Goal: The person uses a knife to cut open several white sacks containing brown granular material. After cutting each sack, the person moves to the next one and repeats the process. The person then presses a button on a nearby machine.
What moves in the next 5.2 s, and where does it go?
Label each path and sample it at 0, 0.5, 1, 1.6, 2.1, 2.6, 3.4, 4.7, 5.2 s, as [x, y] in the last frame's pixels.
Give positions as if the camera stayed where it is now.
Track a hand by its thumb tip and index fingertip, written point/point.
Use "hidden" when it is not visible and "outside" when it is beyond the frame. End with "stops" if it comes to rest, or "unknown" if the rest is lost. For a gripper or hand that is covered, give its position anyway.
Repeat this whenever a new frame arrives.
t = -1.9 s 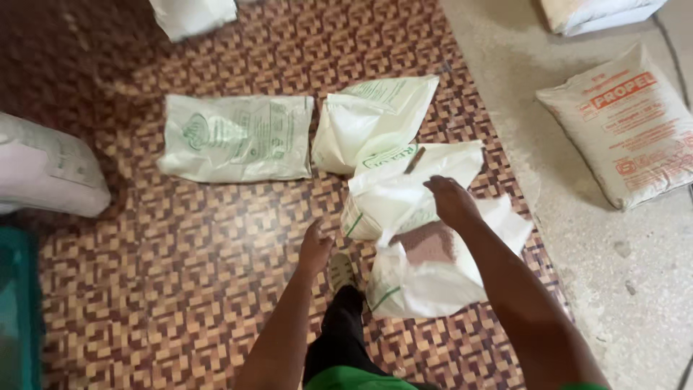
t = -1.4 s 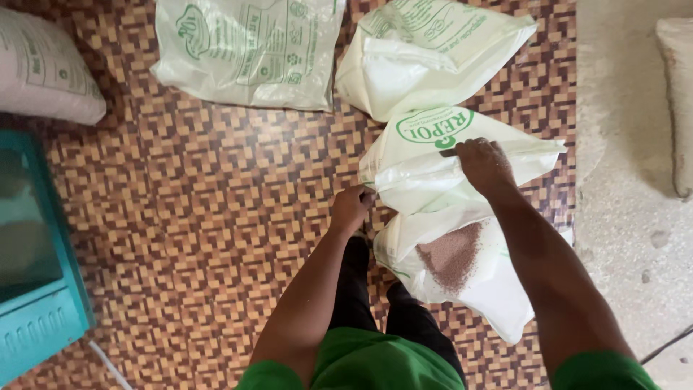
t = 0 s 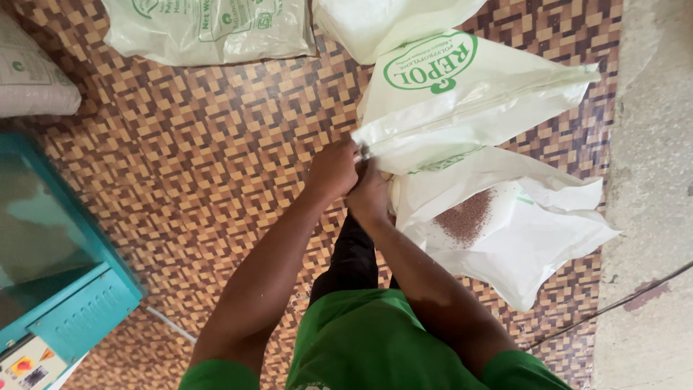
small knife: [364, 158] [414, 189] [399, 167] [391, 167] hidden hidden hidden hidden [647, 136]
white sack with green Repol logo: [449, 103] [457, 102] [458, 101] [452, 94] [434, 97] [432, 97] [430, 94] [427, 104] [448, 92]
left hand: [354, 159]/[354, 155] [321, 167]/[316, 140] [362, 145]/[361, 144] [368, 148]/[367, 148] [371, 158]/[370, 142] [380, 152]/[377, 140] [377, 154]/[377, 137] [366, 149]/[367, 131] [540, 73]/[550, 66]
right hand: [352, 182]/[357, 181] [400, 202]/[402, 200] [379, 170]/[379, 177] [380, 159]/[386, 150] [377, 147]/[373, 143] [380, 151]/[384, 145] [383, 143]/[383, 142] [449, 109]/[452, 106] [630, 156]/[618, 150]

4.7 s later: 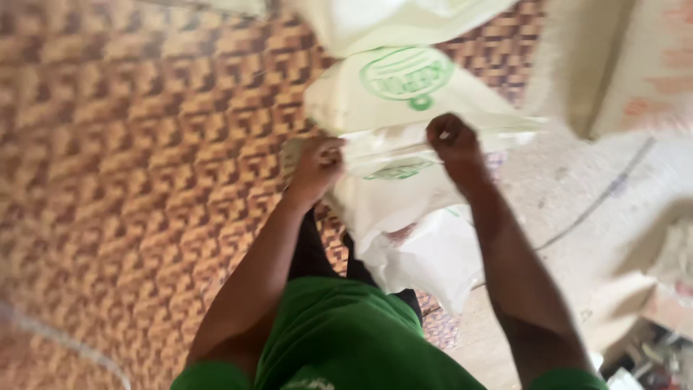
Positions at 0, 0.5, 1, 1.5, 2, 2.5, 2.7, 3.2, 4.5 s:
small knife: hidden [554, 188] [582, 167] [564, 124] [534, 129] [503, 122] [541, 109] [539, 121] [596, 92]
white sack with green Repol logo: [406, 125] [434, 119] [451, 123] [467, 122] [503, 96] [535, 89] [546, 83] [524, 92] [531, 88]
left hand: [341, 159]/[345, 140] [509, 124]/[517, 120] [518, 118]/[513, 111] [532, 101]/[530, 101] [536, 116]/[539, 114] [559, 109]/[563, 108] [568, 101]/[572, 101] [554, 99]/[556, 101] [576, 110]/[562, 103]
right hand: [430, 137]/[433, 136] [544, 199]/[537, 193] [583, 177]/[580, 163] [564, 130]/[560, 124] [540, 123]/[538, 122] [509, 115]/[502, 113] [538, 107]/[537, 109] [549, 112]/[544, 110] [569, 102]/[574, 102]

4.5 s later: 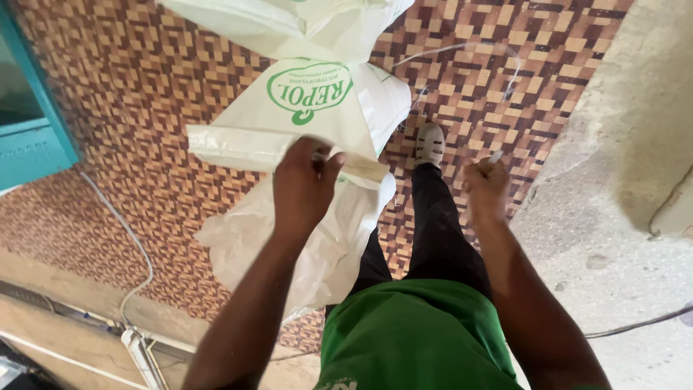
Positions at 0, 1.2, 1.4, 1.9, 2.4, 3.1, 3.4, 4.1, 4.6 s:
small knife: [494, 159] [380, 126] [378, 66] [296, 84] [234, 98] [185, 111] [160, 79] [331, 99] [373, 131]
white sack with green Repol logo: [303, 125] [286, 134] [282, 140] [294, 136] [262, 153] [277, 153] [282, 155] [270, 145] [295, 150]
left hand: [348, 162]/[339, 150] [373, 181]/[370, 185] [367, 185]/[364, 186] [381, 179]/[379, 180] [269, 159]/[265, 167] [221, 139]/[226, 137] [229, 139]/[233, 137] [321, 156]/[319, 160] [381, 166]/[382, 164]
right hand: [458, 160]/[466, 163] [375, 149]/[388, 140] [370, 129]/[377, 118] [377, 154]/[377, 152] [245, 124]/[237, 107] [211, 118]/[205, 121] [200, 109]/[184, 103] [343, 130]/[337, 114] [382, 159]/[379, 143]

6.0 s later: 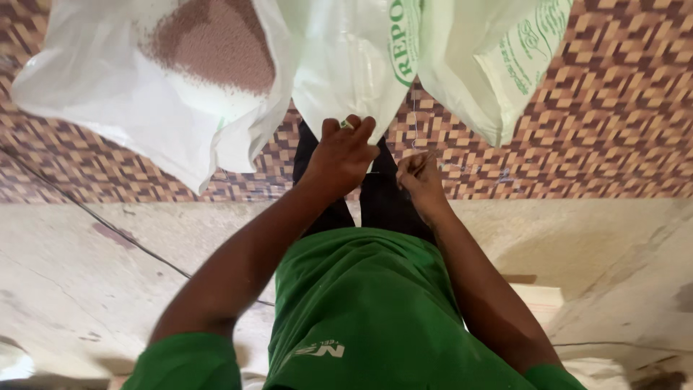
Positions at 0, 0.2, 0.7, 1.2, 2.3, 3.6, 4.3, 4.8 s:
small knife: [423, 165] [417, 176] [377, 169] [370, 161] hidden [389, 134] [389, 131] [377, 112]
white sack with green Repol logo: [352, 60] [367, 62] [363, 55] [366, 53] [370, 48] [379, 27] [391, 22] [398, 18]
left hand: [363, 158]/[362, 161] [369, 155]/[361, 157] [359, 143]/[360, 146] [369, 147]/[358, 147] [384, 132]/[379, 132] [391, 119]/[396, 114] [409, 94]/[412, 101] [422, 92]/[419, 100]
right hand: [401, 174]/[417, 164] [403, 183]/[412, 179] [387, 180]/[384, 171] [381, 169]/[381, 162] [396, 160]/[393, 153] [396, 146]/[394, 133] [397, 142]/[396, 132] [381, 130]/[379, 121]

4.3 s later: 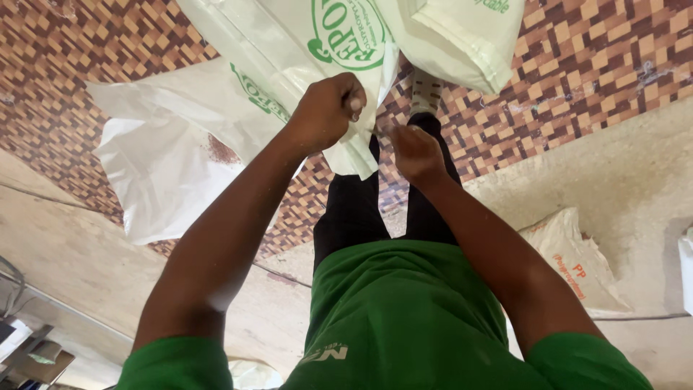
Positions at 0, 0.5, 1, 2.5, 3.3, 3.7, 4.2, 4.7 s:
small knife: [380, 133] [360, 123] [345, 121] [328, 112] [325, 110] [365, 91] [314, 97] [311, 95]
white sack with green Repol logo: [303, 54] [304, 49] [300, 35] [299, 37] [298, 37] [298, 37] [291, 41] [285, 34]
left hand: [351, 104]/[357, 108] [359, 96]/[360, 105] [342, 70]/[343, 79] [293, 102]/[290, 103] [308, 108]/[300, 112] [293, 86]/[285, 91] [284, 86]/[281, 90] [286, 58]/[284, 63]
right hand: [395, 139]/[388, 131] [372, 137]/[366, 130] [370, 129]/[361, 120] [354, 110]/[344, 100] [346, 103]/[341, 98] [376, 88]/[377, 86] [336, 86]/[338, 85] [331, 87]/[328, 82]

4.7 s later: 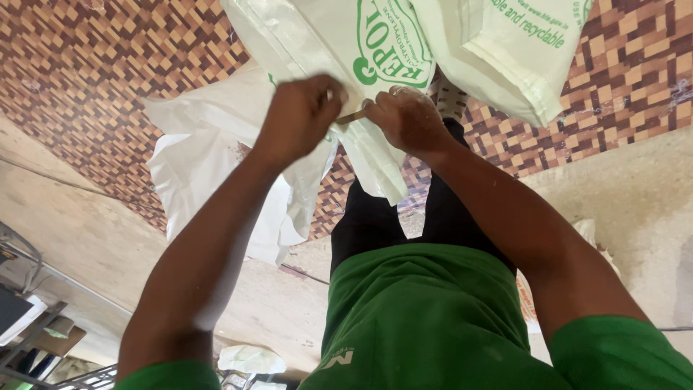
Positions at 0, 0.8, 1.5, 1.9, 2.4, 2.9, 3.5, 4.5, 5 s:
small knife: [354, 116] [377, 109] [362, 121] [355, 115] [360, 111] [386, 111] [346, 107] [358, 89] [397, 106]
left hand: [344, 90]/[340, 93] [330, 127]/[325, 114] [336, 115]/[335, 115] [336, 112]/[336, 113] [316, 94]/[322, 93] [325, 86]/[326, 85] [323, 99]/[321, 99] [311, 81]/[315, 83] [319, 62]/[324, 63]
right hand: [375, 110]/[371, 105] [393, 118]/[387, 114] [386, 124]/[380, 119] [377, 114]/[370, 108] [385, 109]/[376, 106] [402, 120]/[399, 115] [372, 106]/[364, 99] [379, 87]/[374, 84] [410, 109]/[409, 107]

